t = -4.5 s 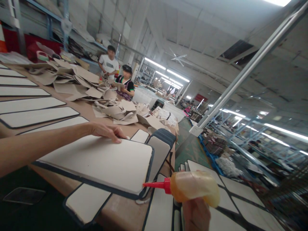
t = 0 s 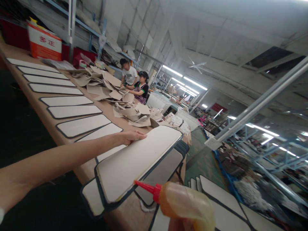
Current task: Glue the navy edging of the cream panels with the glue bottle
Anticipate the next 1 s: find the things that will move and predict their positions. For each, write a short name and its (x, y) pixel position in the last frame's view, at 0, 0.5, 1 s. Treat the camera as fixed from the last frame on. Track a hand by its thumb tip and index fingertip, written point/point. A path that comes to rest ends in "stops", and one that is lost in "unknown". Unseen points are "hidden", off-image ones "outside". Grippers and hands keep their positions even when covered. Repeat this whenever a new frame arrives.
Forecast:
glue bottle with red nozzle: hidden (169, 209) (197, 169)
cream panel with navy edging: (137, 162) (139, 153) (139, 168)
left hand: (151, 138)/(149, 140) (147, 132)/(144, 133) (152, 142)/(149, 141)

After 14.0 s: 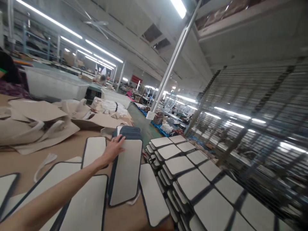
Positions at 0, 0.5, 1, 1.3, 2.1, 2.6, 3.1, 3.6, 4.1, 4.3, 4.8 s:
glue bottle with red nozzle: hidden hidden (209, 167) (213, 156) (199, 165) (199, 169) (196, 165) (195, 167) (196, 171) stops
cream panel with navy edging: (126, 171) (131, 170) (149, 176) (168, 209) outside outside outside outside outside outside outside
left hand: (122, 147)/(125, 138) (128, 153)/(130, 143) (150, 161)/(148, 151) (173, 180)/(172, 178) (167, 210)/(169, 201) (164, 218)/(168, 209) (159, 216)/(158, 206) (151, 209)/(156, 199) unknown

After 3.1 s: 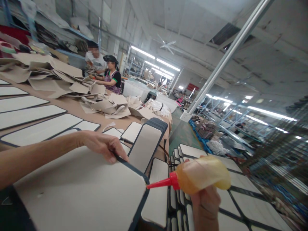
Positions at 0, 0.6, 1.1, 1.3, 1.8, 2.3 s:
glue bottle with red nozzle: (200, 175) (196, 176) (195, 180) (195, 182) (195, 184) (195, 186)
cream panel with navy edging: (82, 192) (79, 192) (76, 192) (75, 192) (78, 188) (79, 185)
left hand: (117, 167)/(129, 170) (117, 160)/(129, 163) unknown
right hand: (207, 177)/(206, 160) (205, 179)/(206, 163) (204, 184)/(204, 166) (202, 184)/(203, 167) stops

